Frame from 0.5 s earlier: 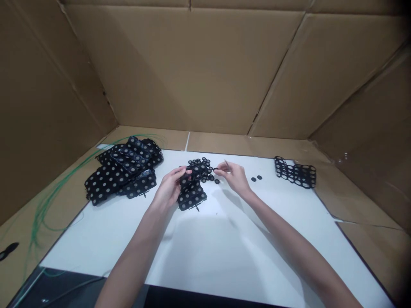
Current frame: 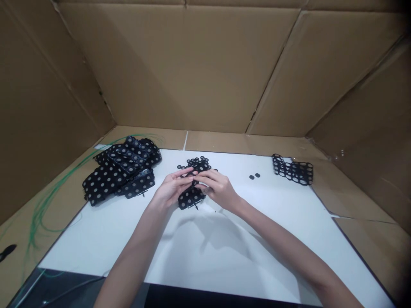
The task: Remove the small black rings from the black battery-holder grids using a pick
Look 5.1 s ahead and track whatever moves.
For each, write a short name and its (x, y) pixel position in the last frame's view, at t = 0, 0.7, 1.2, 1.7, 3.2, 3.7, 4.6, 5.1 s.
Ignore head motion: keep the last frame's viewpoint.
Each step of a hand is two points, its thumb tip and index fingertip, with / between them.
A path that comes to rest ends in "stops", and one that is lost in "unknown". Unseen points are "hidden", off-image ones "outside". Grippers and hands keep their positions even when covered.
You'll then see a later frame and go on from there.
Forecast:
black perforated ring grid sheet: (191, 192) (195, 199) (185, 197) (196, 188) (192, 190) (194, 185) (193, 188) (193, 190)
slim metal pick: (202, 187) (212, 181) (217, 178) (221, 176) hidden hidden (205, 187) (203, 199)
left hand: (193, 179)/(194, 168) (189, 177)/(188, 168) (186, 174)/(185, 164) (190, 174)/(186, 158) (192, 177)/(190, 172) (190, 177)/(196, 171) (196, 182)/(197, 174) (198, 184)/(195, 179)
right hand: (198, 185)/(193, 180) (201, 183)/(205, 183) (212, 172)/(213, 174) (203, 174)/(204, 172) (210, 179)/(206, 178) (215, 166)/(210, 167) (204, 184)/(199, 182) (203, 187)/(200, 189)

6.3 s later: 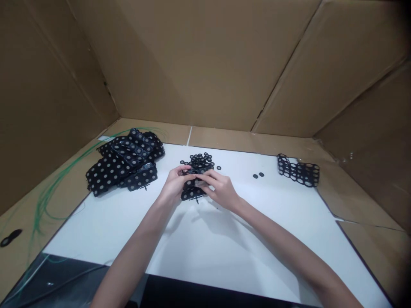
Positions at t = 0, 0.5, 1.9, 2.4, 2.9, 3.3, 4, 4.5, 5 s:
black perforated ring grid sheet: (193, 186) (197, 182) (193, 186) (194, 184) (196, 181) (194, 182) (191, 181) (195, 172) (199, 175)
slim metal pick: hidden (203, 195) (199, 182) (197, 187) (200, 187) (217, 179) (211, 179) stops
left hand: (198, 175)/(192, 167) (202, 179)/(193, 169) (195, 175)/(195, 166) (197, 176)/(194, 166) (193, 174)/(188, 162) (187, 172)/(182, 161) (192, 175)/(184, 159) (190, 164)/(186, 159) (196, 166)/(197, 175)
right hand: (205, 183)/(196, 176) (205, 187)/(200, 186) (203, 182)/(196, 177) (203, 183)/(197, 178) (205, 185)/(201, 186) (213, 177)/(213, 180) (202, 181)/(199, 174) (206, 175)/(207, 169) (207, 175)/(207, 169)

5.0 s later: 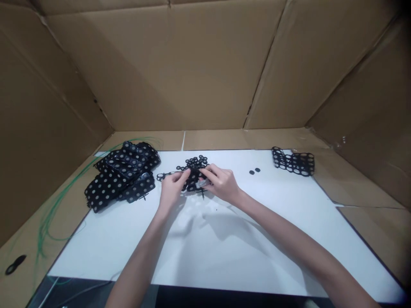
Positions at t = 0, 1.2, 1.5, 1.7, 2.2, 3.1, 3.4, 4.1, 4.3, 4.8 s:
slim metal pick: (204, 183) (203, 191) (203, 191) (202, 191) (201, 190) (202, 192) (203, 182) (203, 186) (202, 186) (200, 195)
left hand: (189, 171)/(191, 180) (193, 174)/(190, 178) (184, 172)/(183, 174) (183, 169)/(184, 171) (192, 178)/(189, 178) (194, 183)/(192, 180) (184, 177)/(181, 174) (188, 178)/(184, 172) (192, 178)/(188, 175) (194, 181)/(187, 175)
right hand: (201, 178)/(200, 172) (202, 182)/(199, 183) (209, 172)/(210, 172) (209, 168)/(210, 169) (199, 182)/(192, 179) (201, 183)/(197, 186) (202, 177)/(199, 178) (196, 185)/(193, 179) (196, 185)/(193, 181) (198, 185)/(195, 183)

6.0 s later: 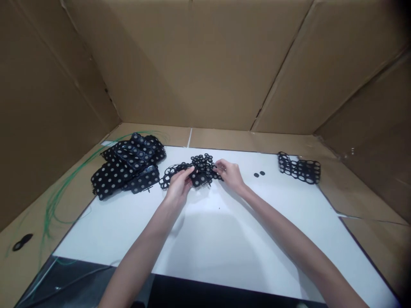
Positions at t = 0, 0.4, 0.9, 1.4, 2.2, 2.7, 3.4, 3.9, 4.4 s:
black perforated ring grid sheet: (194, 175) (190, 172) (188, 174) (187, 172) (184, 171) stops
left hand: (195, 169)/(192, 169) (199, 174)/(198, 171) (200, 177)/(195, 176) (196, 175)/(191, 172) (195, 175)/(191, 168) (198, 176)/(193, 171) (192, 170)/(187, 166) (183, 169)/(183, 167) (194, 171)/(193, 171)
right hand: (214, 167)/(216, 166) (205, 179)/(200, 175) (205, 180)/(201, 178) (207, 180)/(204, 181) (204, 178)/(200, 175) (204, 181)/(199, 177) (206, 179)/(205, 180) (215, 168)/(211, 167) (203, 180)/(199, 174)

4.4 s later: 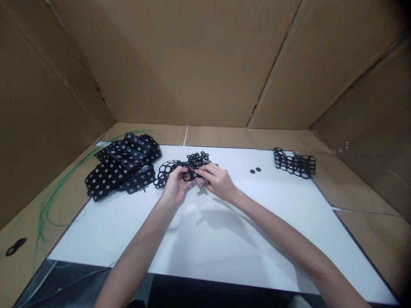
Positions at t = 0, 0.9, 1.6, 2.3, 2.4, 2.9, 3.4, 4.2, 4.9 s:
black perforated ring grid sheet: (177, 170) (175, 173) (173, 171) (196, 175) (195, 181) (189, 199) (210, 206) (205, 202) (206, 204)
slim metal pick: (202, 185) (201, 192) (205, 179) (213, 157) (214, 152) (234, 189) (240, 174) (236, 169) (232, 164)
left hand: (189, 170)/(187, 169) (197, 177)/(187, 171) (187, 170)/(184, 165) (198, 180)/(195, 168) (209, 201)/(205, 184) (170, 182)/(171, 184) (210, 180)/(207, 173) (204, 173)/(200, 163) (207, 179)/(206, 169)
right hand: (199, 179)/(194, 172) (199, 179)/(197, 179) (202, 178)/(203, 179) (206, 153)/(201, 166) (196, 160)/(194, 163) (210, 202)/(206, 183) (220, 176)/(220, 180) unknown

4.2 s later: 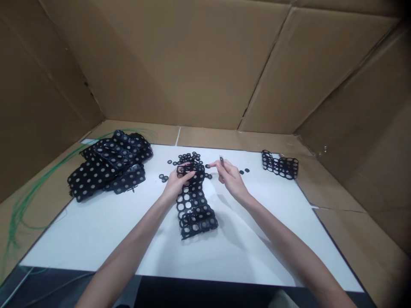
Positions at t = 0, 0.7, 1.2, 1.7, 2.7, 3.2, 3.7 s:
slim metal pick: (224, 169) (221, 165) (213, 181) (222, 167) (223, 165) (221, 172) (224, 172)
left hand: (194, 174)/(190, 164) (197, 179)/(196, 169) (196, 177)/(198, 170) (197, 182)/(197, 172) (202, 185)/(202, 170) (206, 189)/(208, 174) (206, 185)/(204, 174)

